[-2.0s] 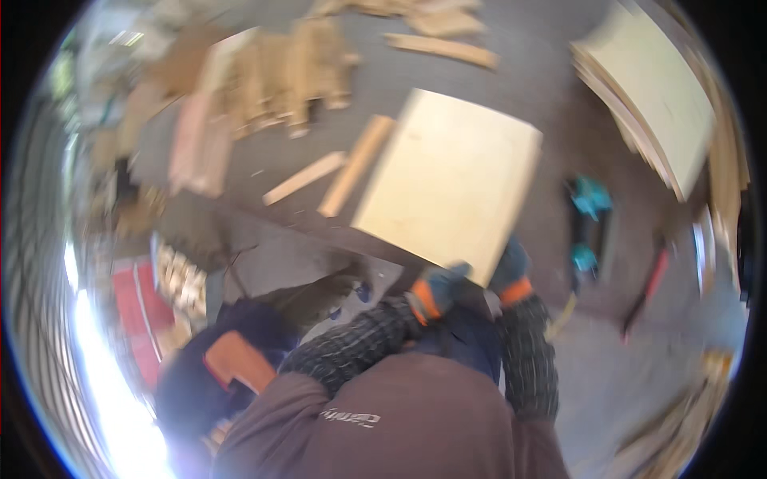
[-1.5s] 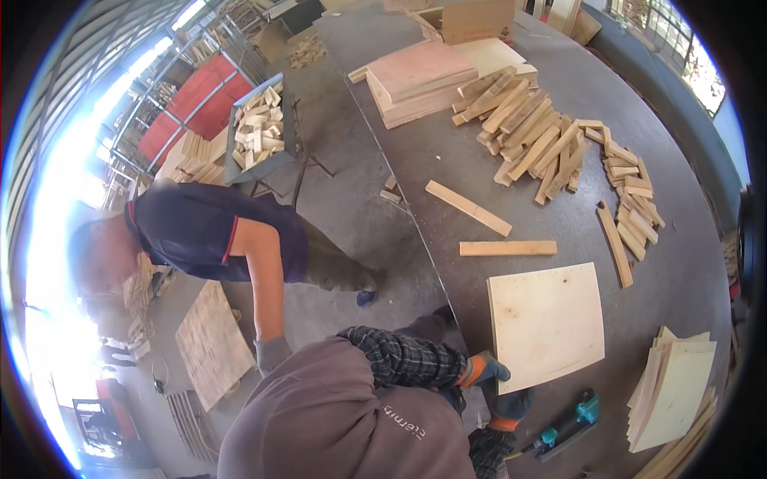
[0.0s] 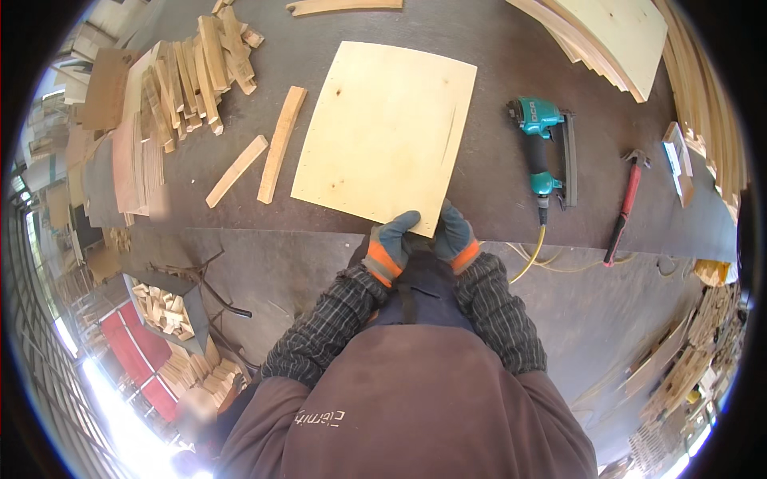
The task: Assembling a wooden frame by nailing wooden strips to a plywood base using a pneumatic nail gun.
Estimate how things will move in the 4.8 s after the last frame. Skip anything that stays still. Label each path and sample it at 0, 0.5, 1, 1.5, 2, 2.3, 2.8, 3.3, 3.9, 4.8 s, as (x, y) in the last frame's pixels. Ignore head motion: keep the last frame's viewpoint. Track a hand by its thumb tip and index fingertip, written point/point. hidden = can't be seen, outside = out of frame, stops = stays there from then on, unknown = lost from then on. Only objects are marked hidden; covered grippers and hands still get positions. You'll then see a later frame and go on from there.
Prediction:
plywood panel with frame strips: (386, 134) (398, 134) (409, 125) (398, 135) (394, 129) (395, 129) (398, 127) (392, 129) stops
teal pneumatic nail gun: (543, 146) (543, 146) (543, 146) (543, 146) (543, 146) (547, 142) (554, 150) (496, 221) (480, 228) (553, 161)
left hand: (413, 213)/(420, 203) (432, 207)/(430, 197) (439, 200)/(434, 190) (434, 206)/(434, 197) (425, 208)/(428, 198) (426, 208)/(428, 200) (423, 209)/(425, 201) (422, 210)/(426, 202) (424, 210)/(428, 204) (418, 210)/(408, 204)
right hand: (447, 200)/(422, 194) (435, 216)/(431, 200) (455, 200)/(442, 189) (439, 218)/(430, 206) (475, 202)/(459, 190) (536, 150)/(556, 141) (538, 158)/(549, 155) (498, 247)/(492, 239) (478, 249)/(470, 236) (553, 177)/(559, 160)

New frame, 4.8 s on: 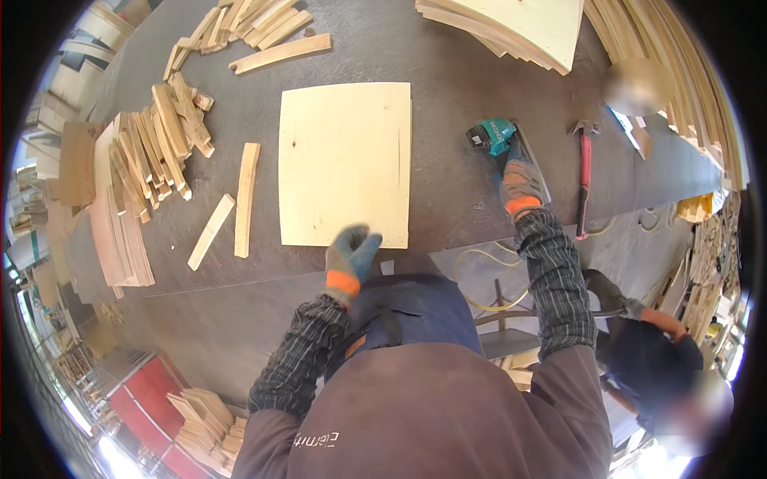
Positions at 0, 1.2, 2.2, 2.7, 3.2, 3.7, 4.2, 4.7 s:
teal pneumatic nail gun: (506, 156) (516, 165) (504, 161) (510, 163) (488, 131) (390, 101) (371, 116) (345, 165)
left hand: (386, 233)/(377, 231) (410, 104)/(402, 74) (403, 103)/(395, 74) (405, 108)/(397, 82) (379, 142)/(375, 122) (383, 139)/(379, 120) stops
right hand: (510, 171)/(512, 154) (488, 167)/(498, 150) (488, 164)/(503, 145) (488, 180)/(487, 182) (491, 152)/(491, 150) (438, 117)/(433, 125) (435, 134)/(429, 142) (435, 193)/(426, 195)

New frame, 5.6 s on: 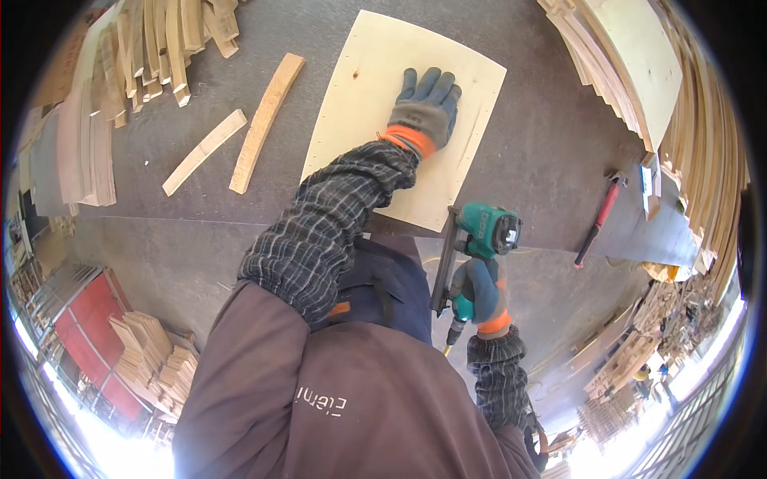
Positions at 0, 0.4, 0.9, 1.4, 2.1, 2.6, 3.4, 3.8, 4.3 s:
plywood panel with frame strips: (404, 117) (404, 117) (404, 117) (424, 136) (443, 117) (408, 91) (402, 90) stops
teal pneumatic nail gun: (477, 255) (547, 203) (568, 188) stops
wooden strip: (264, 121) (264, 121) (264, 121) (264, 121) (267, 137) (317, 163) (370, 179) (369, 176) hidden
left hand: (456, 107)/(457, 87) (459, 121)/(461, 102) (387, 243)/(387, 248) (372, 207)/(370, 203) (285, 174)/(260, 152) (312, 197)/(303, 186) (316, 172)/(298, 144) (304, 161)/(299, 138) (304, 152)/(301, 138)
right hand: (476, 262)/(463, 260) (544, 213)/(547, 209) (523, 115)/(543, 98) (535, 130)/(543, 126) (414, 211)/(409, 201) (396, 216)/(403, 207) (424, 207)/(461, 175) (438, 195)/(460, 171) (439, 190)/(455, 173)

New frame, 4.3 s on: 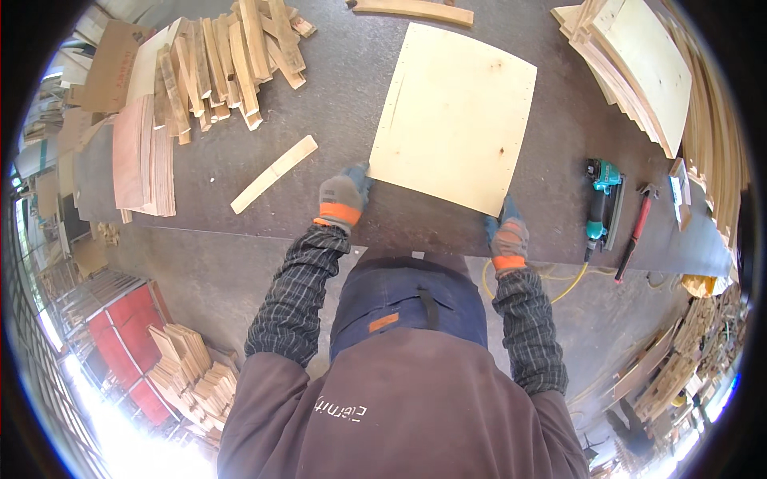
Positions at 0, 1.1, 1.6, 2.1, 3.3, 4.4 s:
teal pneumatic nail gun: (603, 202) (603, 202) (603, 202) (603, 202) (536, 247) (570, 301)
left hand: (370, 177)/(366, 164) (396, 183)/(398, 165) (444, 196)/(456, 184) (440, 197)/(452, 185) (448, 196)/(458, 185) (436, 193)/(448, 180)
right hand: (491, 213)/(504, 197) (497, 219)/(496, 220) (494, 217)/(493, 217) (554, 208)/(559, 208) (526, 254)/(524, 246) (527, 316)/(532, 296)

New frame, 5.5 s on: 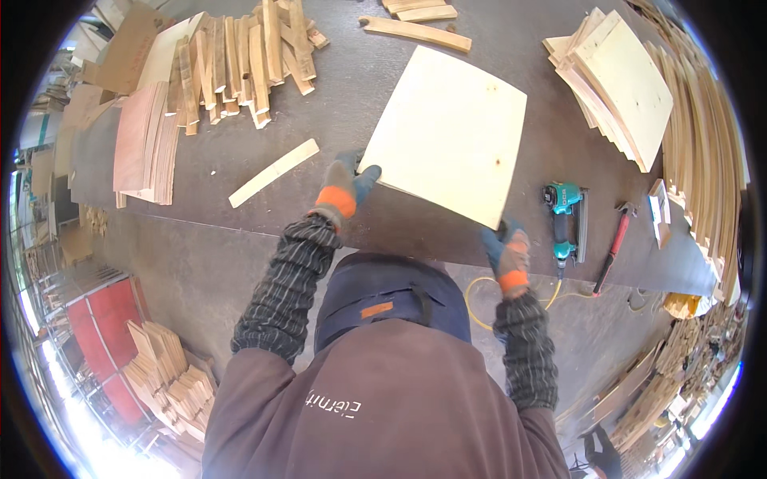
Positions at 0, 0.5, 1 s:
plywood panel with frame strips: (447, 134) (444, 194) (432, 202)
wooden strip: hidden (481, 144) (459, 146)
left hand: (375, 168)/(363, 156) (379, 103)/(351, 115) (378, 100)/(377, 111)
right hand: (488, 231)/(497, 219) (585, 201)/(575, 214) (552, 174)/(549, 200)

